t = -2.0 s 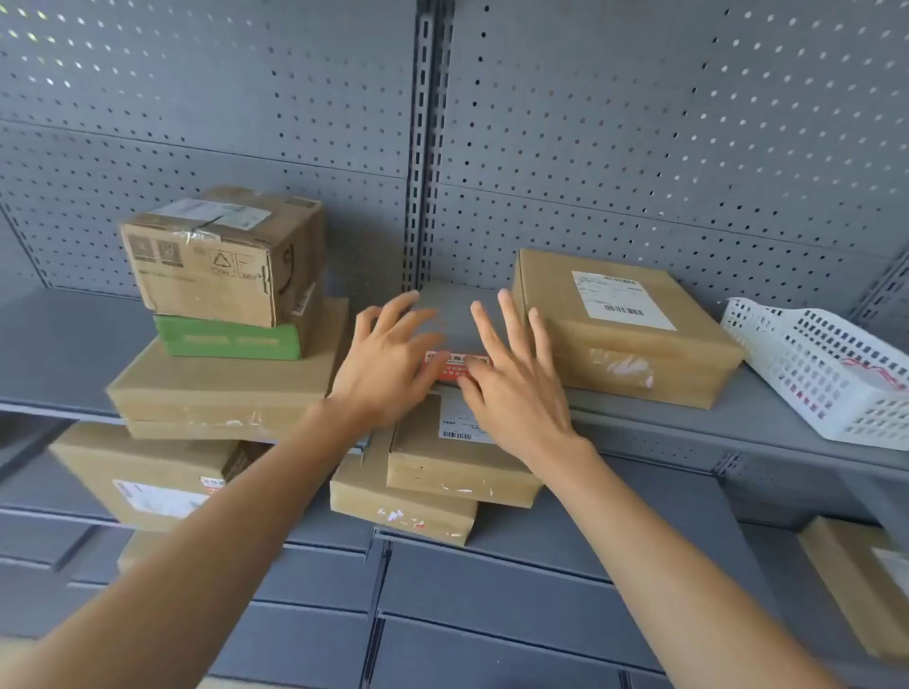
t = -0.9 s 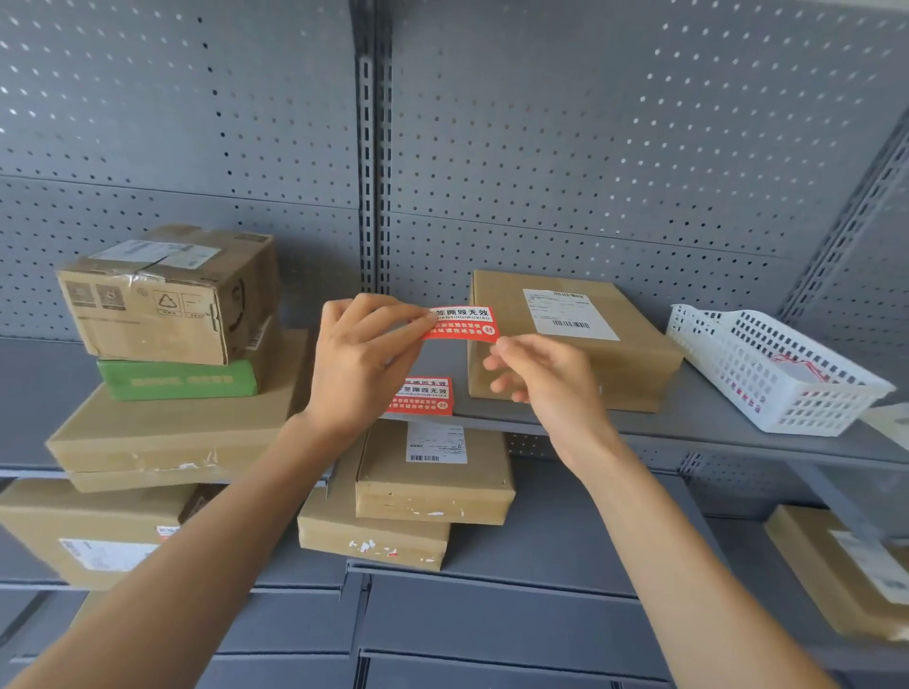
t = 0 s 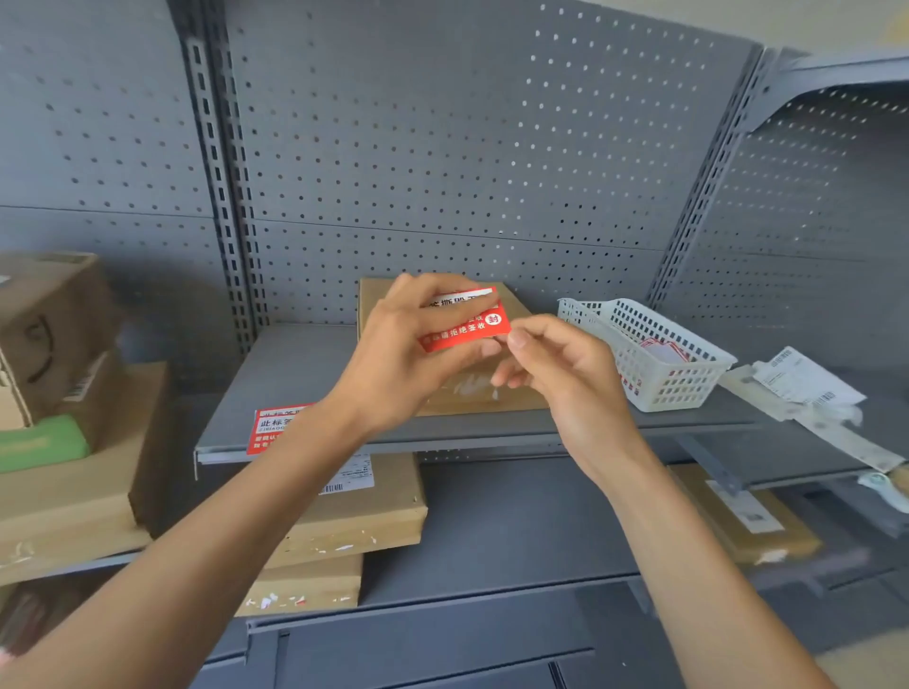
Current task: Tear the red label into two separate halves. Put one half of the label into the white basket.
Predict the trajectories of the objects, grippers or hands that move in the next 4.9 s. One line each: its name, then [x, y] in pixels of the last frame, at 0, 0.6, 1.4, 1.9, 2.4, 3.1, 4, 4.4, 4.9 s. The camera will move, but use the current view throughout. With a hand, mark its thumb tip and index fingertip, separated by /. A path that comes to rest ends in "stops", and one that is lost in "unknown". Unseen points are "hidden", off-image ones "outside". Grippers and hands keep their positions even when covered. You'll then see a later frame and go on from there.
red and white sticker label: [464, 318] [456, 319] [475, 335] [478, 344] [474, 304] [441, 258] [496, 318] [517, 330] [490, 332]
white backing paper with red edge: hidden hidden hidden hidden [495, 302] [531, 283] [647, 281] [692, 258] [737, 260]
left hand: [494, 344]/[493, 300] [490, 344]/[484, 301] [463, 332]/[473, 332] [464, 328]/[467, 343] [449, 295]/[459, 318] [381, 251]/[403, 269] [456, 286]/[462, 315] [487, 295]/[488, 316] [458, 296]/[461, 321]
right hand: [514, 336]/[497, 347] [500, 340]/[491, 342] [485, 329]/[472, 338] [490, 332]/[483, 344] [517, 326]/[513, 329] [583, 306]/[574, 311] [703, 308]/[690, 310] [749, 281]/[739, 281] [768, 272]/[755, 268]

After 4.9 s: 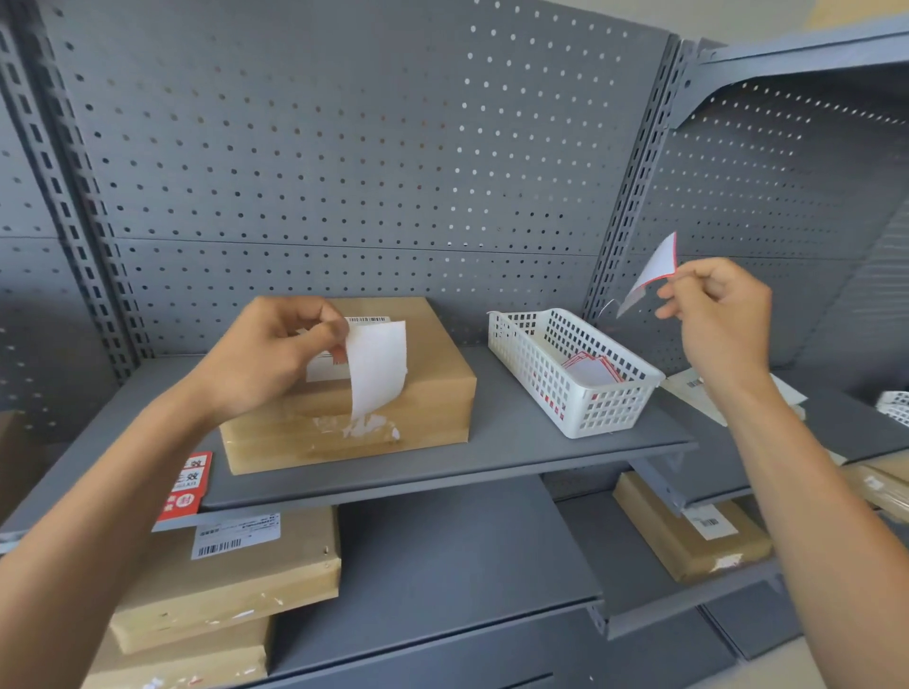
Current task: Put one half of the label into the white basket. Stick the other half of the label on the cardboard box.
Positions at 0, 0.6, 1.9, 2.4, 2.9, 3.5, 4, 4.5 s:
red and white sticker label: [376, 365] [350, 346] [267, 309] [283, 323] [337, 407] [350, 438] [348, 433] [354, 429]
white backing paper with red edge: [652, 271] [593, 367] stops
left hand: [336, 325]/[338, 356] [301, 323]/[317, 350] [289, 334]/[284, 333] [208, 311]/[213, 319] [278, 403]/[280, 417] [294, 436]/[303, 441] [293, 428]/[304, 434] [302, 428]/[312, 433]
right hand: [684, 284]/[669, 280] [636, 355]/[633, 363] [329, 304]/[321, 328] [354, 320]/[350, 339] [394, 397]/[389, 407] [396, 430]/[393, 445] [395, 424]/[393, 440] [400, 420]/[397, 438]

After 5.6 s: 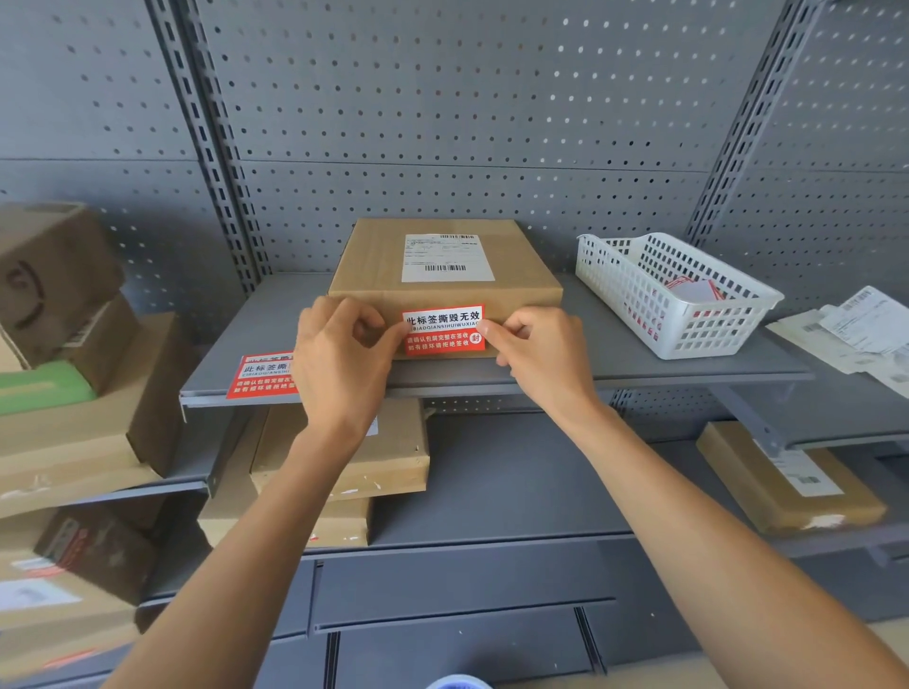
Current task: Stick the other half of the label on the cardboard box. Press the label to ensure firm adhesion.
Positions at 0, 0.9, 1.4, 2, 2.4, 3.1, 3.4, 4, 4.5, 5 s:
red and white sticker label: [443, 331] [451, 276] [461, 229] [464, 228] [461, 215] [447, 218] [446, 230] [432, 231] [436, 241] [427, 238]
flat brown cardboard box with shipping label: [443, 284] [449, 266] [465, 223] [462, 220] [462, 207] [444, 210] [444, 223] [431, 225] [437, 234] [428, 232]
left hand: [406, 322]/[381, 330] [396, 228]/[366, 185] [428, 180]/[369, 135] [392, 176]/[377, 132] [452, 194]/[386, 121] [440, 218]/[382, 129] [413, 244]/[379, 142] [432, 254]/[353, 148] [392, 244]/[355, 154] [425, 235]/[347, 158]
right hand: [484, 321]/[497, 354] [492, 228]/[530, 192] [479, 181]/[539, 171] [531, 177]/[545, 152] [501, 179]/[538, 138] [453, 208]/[514, 134] [479, 216]/[499, 152] [428, 243]/[483, 155] [471, 249]/[484, 167] [429, 244]/[475, 165]

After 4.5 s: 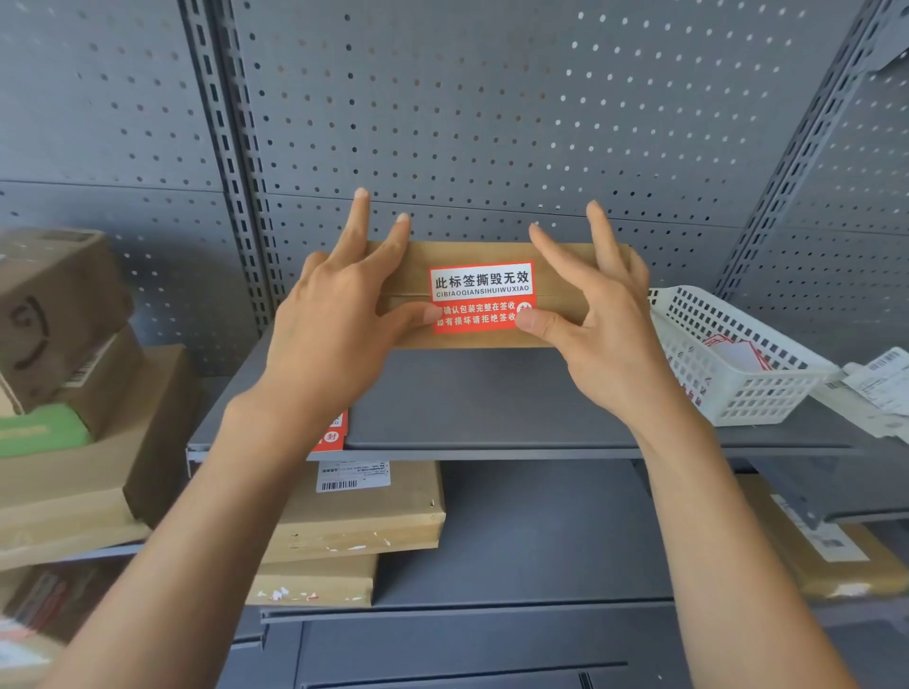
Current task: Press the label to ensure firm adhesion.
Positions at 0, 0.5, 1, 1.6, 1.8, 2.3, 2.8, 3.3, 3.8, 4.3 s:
red and white sticker label: [481, 298] [473, 296] [476, 303] [491, 311] [491, 312] [492, 317] [498, 318] [502, 312] [497, 311] [491, 322]
flat brown cardboard box with shipping label: [486, 294] [479, 293] [482, 298] [494, 306] [495, 306] [497, 312] [500, 311] [500, 306] [490, 304] [483, 313]
left hand: [435, 300]/[401, 205] [476, 297]/[392, 208] [432, 312]/[409, 214] [477, 275]/[431, 232] [457, 272]/[429, 233] [461, 267]/[439, 245] [425, 264]/[430, 236] [482, 297]/[441, 214] [482, 333]/[444, 216] [428, 315]/[429, 229]
right hand: [518, 308]/[536, 224] [477, 305]/[527, 221] [524, 320]/[536, 228] [504, 271]/[564, 223] [534, 268]/[559, 229] [538, 261]/[591, 220] [570, 269]/[572, 229] [519, 294]/[569, 229] [506, 334]/[567, 227] [568, 296]/[577, 231]

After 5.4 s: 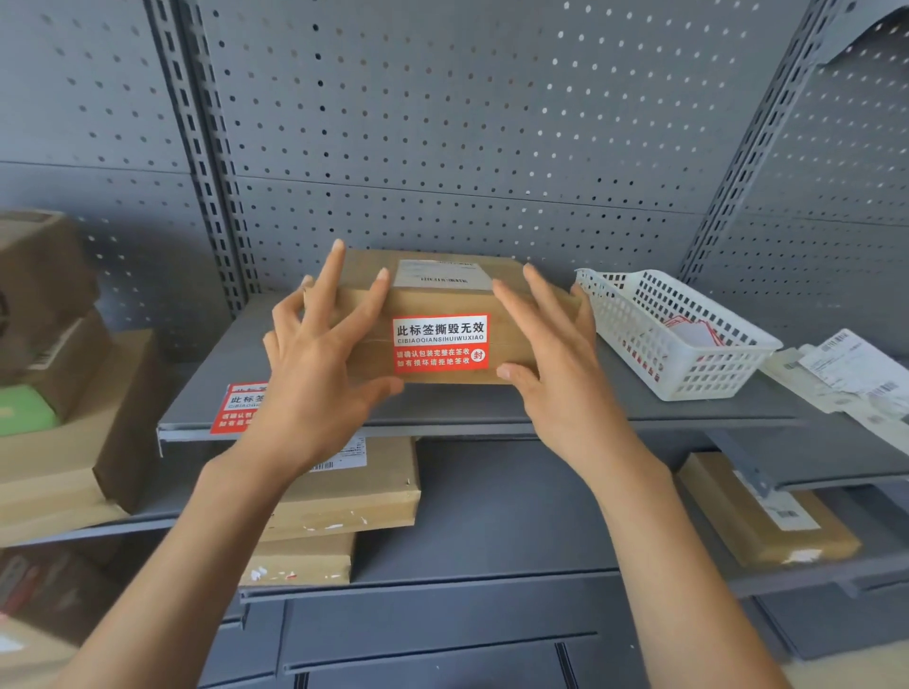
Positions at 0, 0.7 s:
red and white sticker label: [440, 344] [432, 363]
left hand: [394, 383]/[385, 274] [389, 376]/[378, 312]
right hand: [511, 363]/[500, 278] [534, 376]/[490, 312]

